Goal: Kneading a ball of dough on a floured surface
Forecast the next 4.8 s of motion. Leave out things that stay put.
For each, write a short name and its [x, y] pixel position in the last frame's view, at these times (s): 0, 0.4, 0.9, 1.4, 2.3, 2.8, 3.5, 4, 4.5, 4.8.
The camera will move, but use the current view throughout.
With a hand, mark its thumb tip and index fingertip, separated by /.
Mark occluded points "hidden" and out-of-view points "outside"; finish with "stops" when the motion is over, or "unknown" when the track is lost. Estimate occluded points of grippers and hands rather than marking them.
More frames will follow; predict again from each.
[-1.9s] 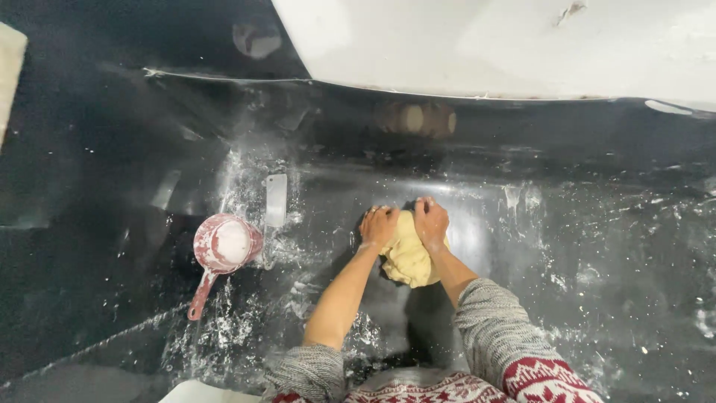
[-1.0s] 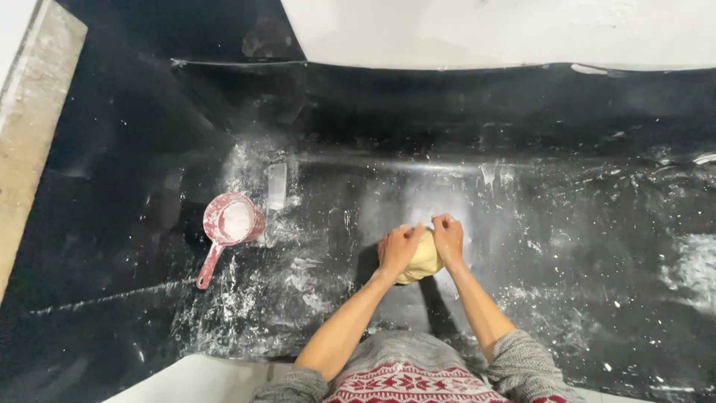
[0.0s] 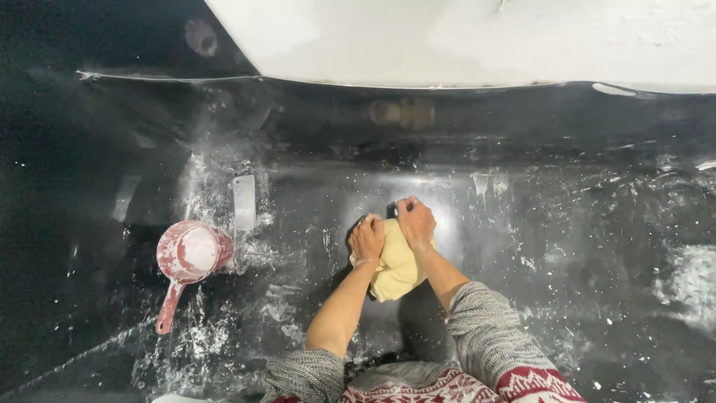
pale yellow dough ball: [394, 260] [393, 267] [375, 293] [351, 269] [395, 290] [380, 263] [368, 271] [368, 249] [369, 253] [376, 271]
left hand: [378, 220]/[378, 219] [379, 229]/[382, 227] [378, 287]/[363, 263] [328, 239]/[327, 235] [389, 328]/[384, 267] [385, 277]/[367, 219] [383, 306]/[377, 267] [374, 278]/[369, 227] [356, 281]/[345, 248] [398, 320]/[352, 266]
right hand: [401, 201]/[403, 211] [400, 225]/[407, 230] [380, 292]/[386, 274] [336, 291]/[339, 238] [392, 326]/[416, 267] [366, 260]/[393, 228] [389, 317]/[380, 255] [372, 280]/[381, 219] [370, 277]/[394, 241] [397, 304]/[401, 274]

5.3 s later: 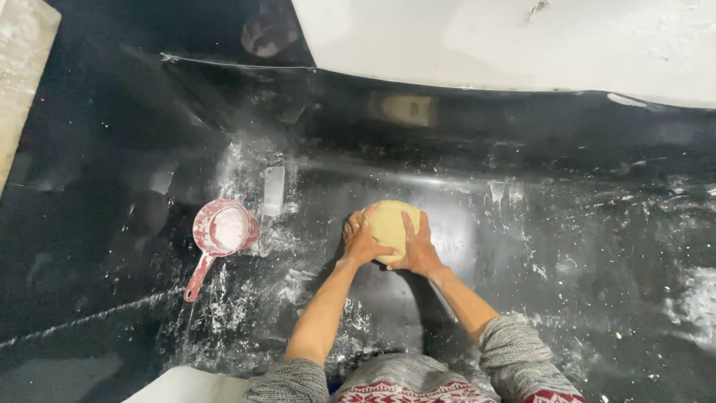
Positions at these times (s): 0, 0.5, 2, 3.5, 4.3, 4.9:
pale yellow dough ball: [392, 231] [390, 225] [390, 231] [375, 229] [403, 270] [399, 243]
left hand: [397, 254]/[375, 206] [394, 235]/[376, 199] [382, 216]/[377, 202] [355, 204]/[349, 202] [416, 302]/[384, 246] [405, 232]/[370, 212]
right hand: [388, 270]/[406, 213] [389, 249]/[409, 203] [390, 242]/[396, 216] [388, 256]/[392, 225] [398, 290]/[421, 243] [395, 227]/[412, 220]

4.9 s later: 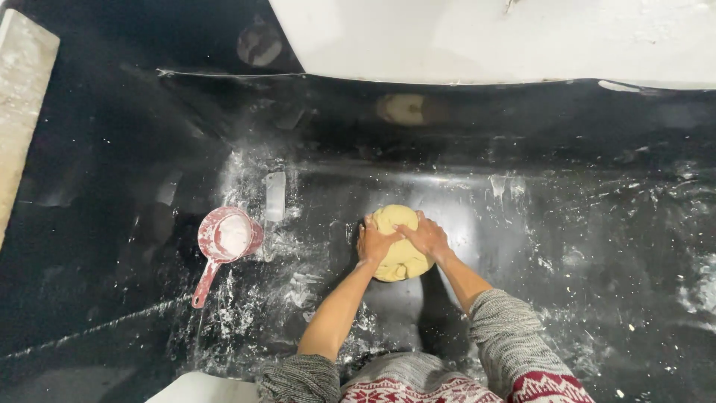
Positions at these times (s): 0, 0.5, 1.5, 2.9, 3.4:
pale yellow dough ball: [398, 244] [403, 261] [389, 254] [385, 234] [390, 256]
left hand: [404, 233]/[369, 214] [406, 257]/[381, 232] [387, 292]/[377, 232] [381, 240]/[363, 208] [378, 268]/[370, 243]
right hand: [393, 228]/[410, 220] [406, 258]/[421, 247] [385, 281]/[398, 227] [385, 228]/[404, 212] [389, 270]/[411, 245]

